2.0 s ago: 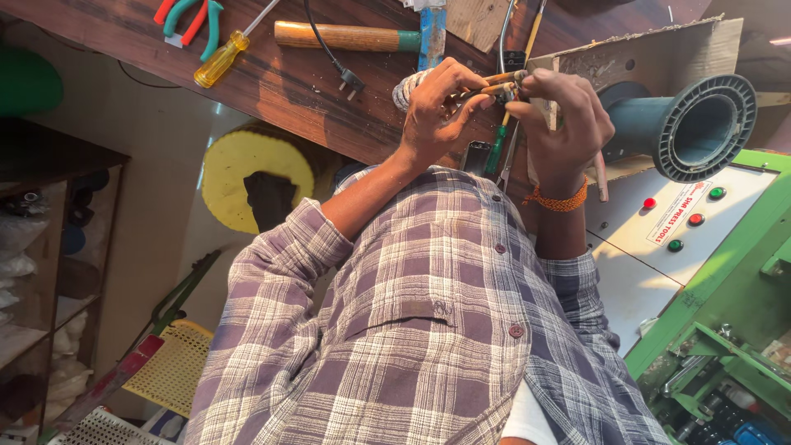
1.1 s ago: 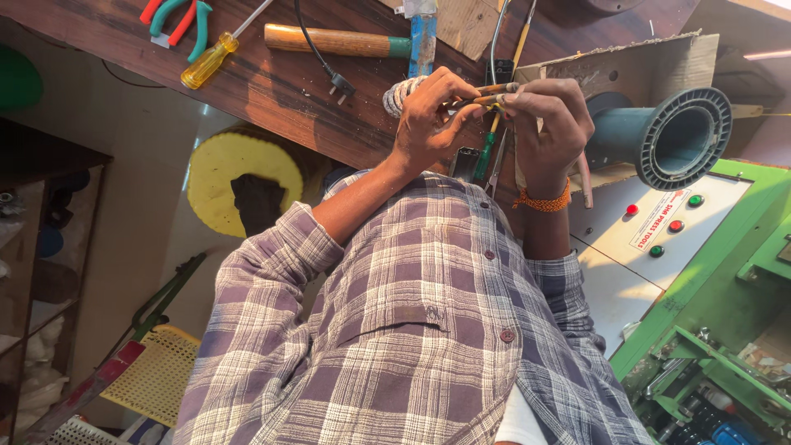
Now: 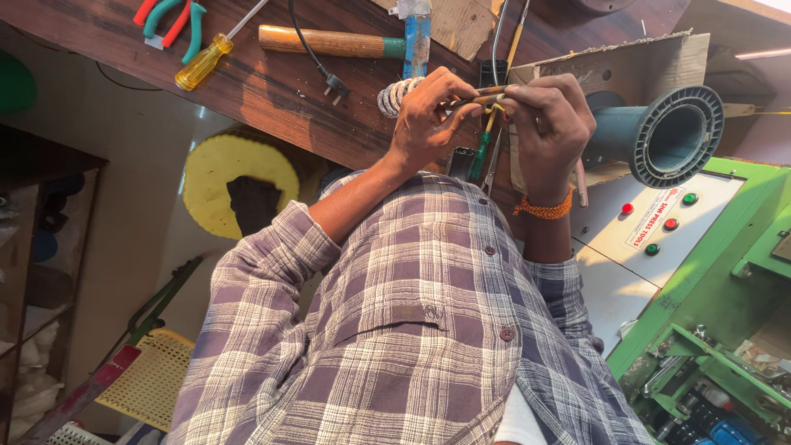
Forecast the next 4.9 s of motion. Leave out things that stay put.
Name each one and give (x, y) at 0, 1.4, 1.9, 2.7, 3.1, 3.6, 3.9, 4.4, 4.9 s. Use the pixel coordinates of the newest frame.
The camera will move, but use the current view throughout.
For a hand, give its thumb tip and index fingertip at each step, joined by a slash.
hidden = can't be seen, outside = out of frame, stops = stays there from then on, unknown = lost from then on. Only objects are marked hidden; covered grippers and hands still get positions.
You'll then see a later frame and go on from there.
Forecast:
coiled immersion heater element: (430, 101) (415, 88) (458, 46) (432, 135) (388, 126) (380, 138) (373, 144) (380, 150) (378, 152)
left hand: (483, 109)/(478, 98) (425, 79)/(426, 69) (471, 40)/(471, 28) (510, 139)/(512, 123) (482, 134)/(484, 118) (482, 142)/(481, 129) (477, 140)/(476, 129) (481, 142)/(476, 136) (478, 147)/(475, 140)

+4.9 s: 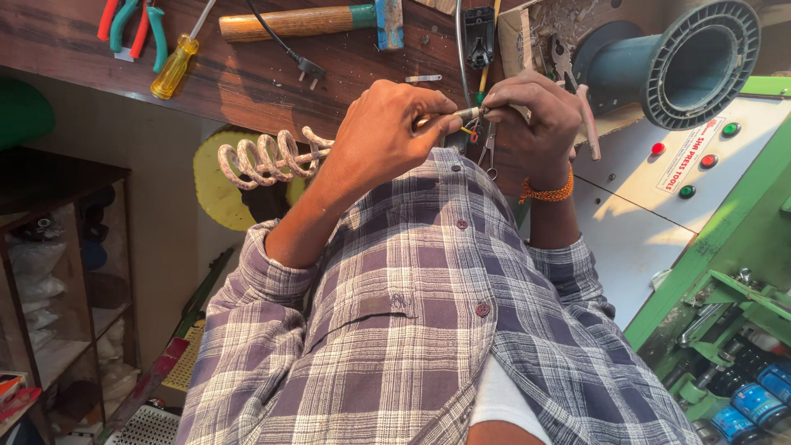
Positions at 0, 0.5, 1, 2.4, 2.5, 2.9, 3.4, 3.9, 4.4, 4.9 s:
coiled immersion heater element: (336, 146) (342, 133) (347, 131) (337, 126) (339, 130) (331, 123) (331, 113) (337, 116) (332, 107) (332, 104)
left hand: (458, 123)/(455, 113) (464, 123)/(459, 111) (467, 112)/(466, 101) (449, 106)/(449, 95) (447, 100)/(447, 89) (443, 92)/(441, 84) (439, 84)/(438, 74) (441, 82)/(442, 71) (445, 77)/(444, 68) (447, 78)/(445, 70)
right hand: (479, 108)/(493, 95) (482, 109)/(502, 96) (498, 96)/(514, 87) (478, 88)/(490, 87) (480, 87)/(488, 80) (479, 83)/(484, 72) (472, 73)/(474, 60) (478, 63)/(490, 58) (471, 65)/(485, 58) (469, 64)/(481, 53)

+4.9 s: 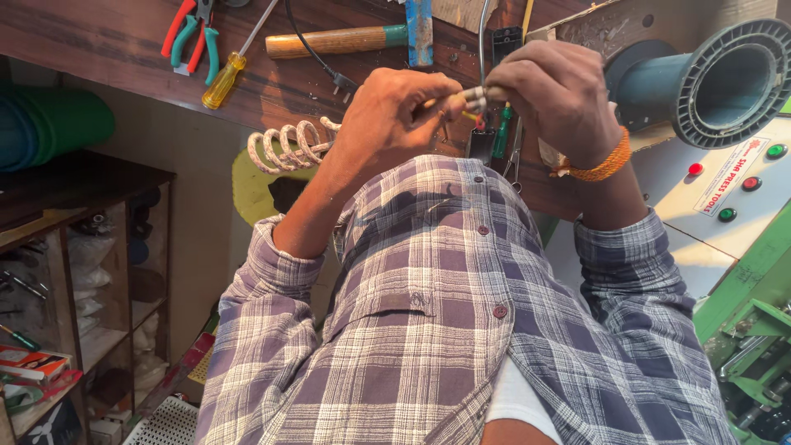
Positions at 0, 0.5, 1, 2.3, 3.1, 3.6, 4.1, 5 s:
coiled immersion heater element: (352, 129) (353, 131) (353, 136) (308, 123) (306, 99) (313, 95) (312, 105) (319, 99)
large steel pliers with worn pink grips: hidden hidden hidden (573, 144) (554, 133) (520, 106) (518, 112) (520, 123)
left hand: (464, 106)/(463, 98) (461, 99)/(462, 98) (418, 108)/(422, 99) (409, 114)/(409, 108) (408, 81)/(415, 69) (441, 81)/(438, 78) (430, 106)/(430, 97) (428, 118)/(433, 108)
right hand: (487, 93)/(499, 82) (484, 91)/(497, 76) (574, 96)/(572, 102) (559, 161)/(548, 141) (540, 161)/(537, 136) (541, 145)/(539, 71) (545, 140)/(541, 78) (547, 145)/(542, 89)

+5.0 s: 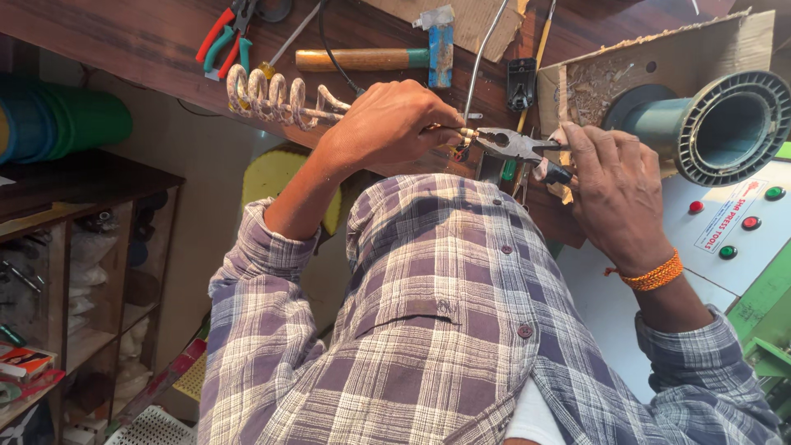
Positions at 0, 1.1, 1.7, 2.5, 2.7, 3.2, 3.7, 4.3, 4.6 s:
coiled immersion heater element: (344, 114) (356, 121) (351, 129) (358, 126) (352, 88) (352, 89) (351, 106) (347, 119) (345, 112)
large steel pliers with worn pink grips: (544, 152) (551, 153) (559, 151) (561, 153) (550, 161) (555, 165) (559, 149) stops
left hand: (453, 141)/(457, 131) (466, 140)/(465, 128) (470, 146)/(463, 133) (467, 146)/(465, 138) (445, 133)/(463, 122) (457, 133)/(473, 114) (466, 134)/(469, 125) stops
right hand: (570, 177)/(570, 121) (580, 195)/(585, 123) (594, 177)/(597, 116) (587, 180)/(598, 123) (566, 201)/(574, 157) (581, 213)/(571, 174) (591, 190)/(585, 117) (587, 179)/(599, 112) (581, 180)/(602, 128)

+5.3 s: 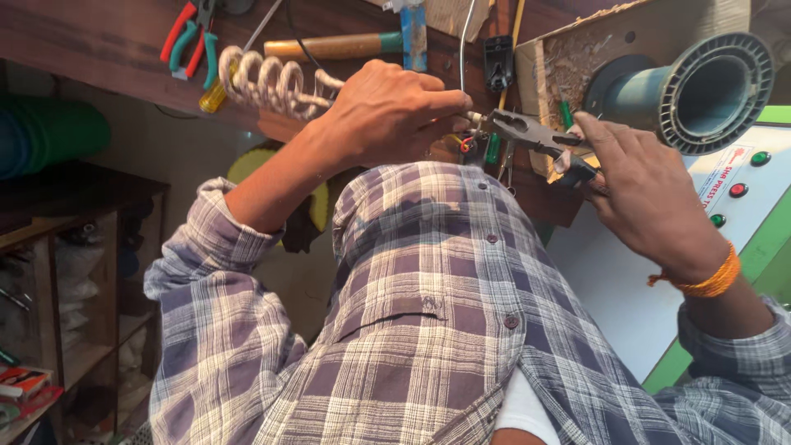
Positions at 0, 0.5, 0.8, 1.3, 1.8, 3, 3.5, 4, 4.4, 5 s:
coiled immersion heater element: (340, 96) (336, 123) (330, 125) (331, 125) (314, 73) (330, 118) (321, 111) (316, 89) (345, 92) (323, 96)
large steel pliers with worn pink grips: (556, 142) (562, 127) (558, 128) (556, 135) (542, 146) (570, 125) (568, 130) (554, 143) (556, 215) (582, 133)
left hand: (461, 128)/(453, 113) (467, 126)/(450, 123) (458, 131)/(441, 131) (461, 135)/(453, 129) (429, 123)/(451, 94) (469, 126)/(449, 118) (465, 129)/(444, 116) (443, 126)/(445, 115) (465, 152)/(484, 139) (451, 107)/(452, 86)
right hand: (588, 188)/(581, 118) (607, 154)/(611, 76) (611, 145)/(609, 75) (600, 156)/(603, 86) (566, 186)/(550, 146) (614, 158)/(607, 79) (613, 160)/(601, 91) (581, 164)/(598, 117) (587, 255)/(548, 244) (616, 171)/(604, 87)

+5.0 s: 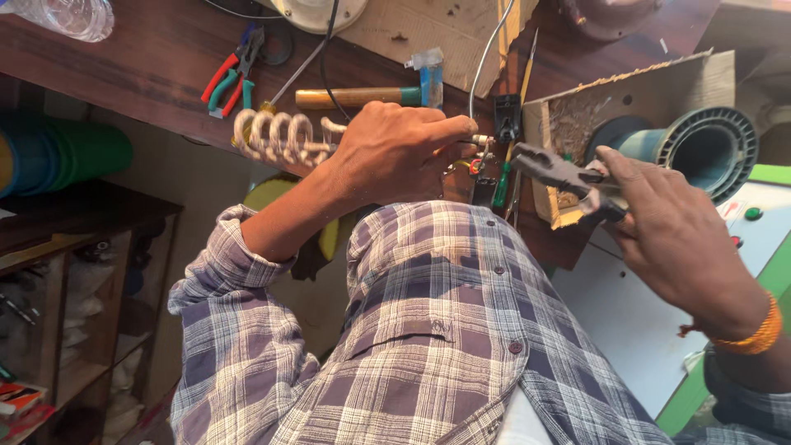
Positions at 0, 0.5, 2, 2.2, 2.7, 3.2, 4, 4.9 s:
coiled immersion heater element: (349, 141) (355, 159) (357, 157) (356, 154) (370, 134) (357, 144) (364, 169) (365, 174)
large steel pliers with worn pink grips: (586, 185) (574, 169) (559, 181) (554, 179) (537, 233) (575, 184) (568, 166) (579, 168)
left hand: (465, 156)/(467, 138) (473, 163)/(462, 156) (470, 178)/(461, 170) (467, 176)/(456, 169) (458, 181)/(468, 172) (463, 172)/(464, 152) (472, 173)/(462, 170) (471, 177)/(454, 177)
right hand: (618, 222)/(606, 147) (617, 201)/(616, 121) (602, 204)/(593, 147) (594, 199)/(586, 146) (561, 269)/(541, 240) (598, 225)/(583, 166) (610, 177)/(614, 135) (622, 179)/(622, 133)

